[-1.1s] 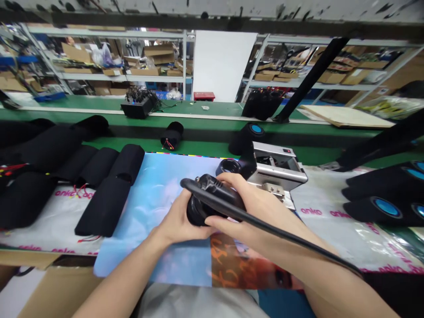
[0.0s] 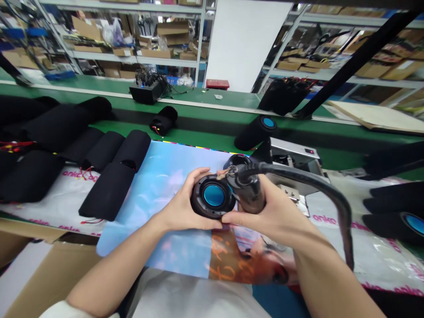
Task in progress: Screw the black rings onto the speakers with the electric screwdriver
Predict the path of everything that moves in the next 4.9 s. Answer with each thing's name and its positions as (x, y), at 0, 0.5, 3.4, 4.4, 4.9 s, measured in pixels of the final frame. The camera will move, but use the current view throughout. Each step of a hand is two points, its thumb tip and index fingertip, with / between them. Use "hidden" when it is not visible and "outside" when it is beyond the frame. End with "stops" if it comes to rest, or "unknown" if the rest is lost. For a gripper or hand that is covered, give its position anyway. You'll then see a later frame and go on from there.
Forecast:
black cylindrical speaker with blue cone: (213, 197) (213, 197) (253, 215) (253, 209) (247, 205)
black plastic ring: (213, 195) (213, 195) (265, 216) (261, 209) (254, 205)
left hand: (227, 231)/(212, 168) (226, 231)/(216, 172) (285, 255)/(263, 192) (282, 252)/(258, 186) (282, 243)/(259, 186)

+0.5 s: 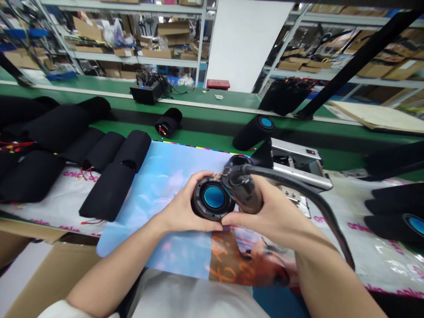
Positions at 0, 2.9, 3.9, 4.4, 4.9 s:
black cylindrical speaker with blue cone: (213, 198) (268, 219) (263, 213) (255, 209) (262, 212)
black plastic ring: (213, 196) (266, 217) (262, 210) (255, 206) (262, 210)
left hand: (226, 232)/(216, 173) (286, 257)/(264, 192) (282, 254)/(259, 186) (282, 245)/(260, 186) (284, 245)/(261, 189)

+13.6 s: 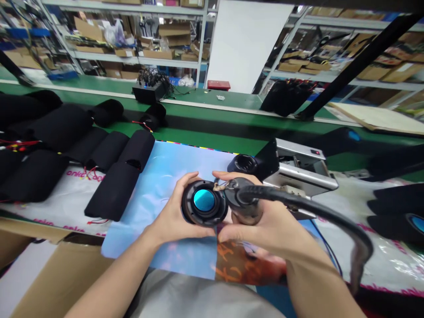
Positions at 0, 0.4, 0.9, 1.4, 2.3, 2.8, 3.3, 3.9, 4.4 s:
black electric screwdriver: (244, 201) (236, 205) (225, 200) (231, 204) (227, 203) (229, 196) (222, 183) (375, 195) outside
black cylindrical speaker with blue cone: (204, 203) (202, 204) (198, 205) (203, 206) (200, 204) (201, 201) (201, 200) (204, 201) (274, 215)
black plastic ring: (204, 201) (203, 202) (200, 202) (204, 205) (201, 202) (203, 199) (202, 198) (204, 199) (273, 213)
left hand: (217, 238)/(196, 174) (217, 236)/(203, 180) (217, 239)/(204, 180) (217, 245)/(204, 177) (218, 238)/(204, 174) (218, 232)/(202, 178) (220, 233)/(202, 178) (220, 223)/(201, 179) (293, 241)/(274, 192)
right hand: (214, 234)/(215, 175) (212, 232)/(207, 179) (206, 218)/(217, 181) (204, 230)/(207, 182) (209, 220)/(210, 181) (208, 217)/(211, 183) (207, 218)/(207, 188) outside/(348, 156) unknown

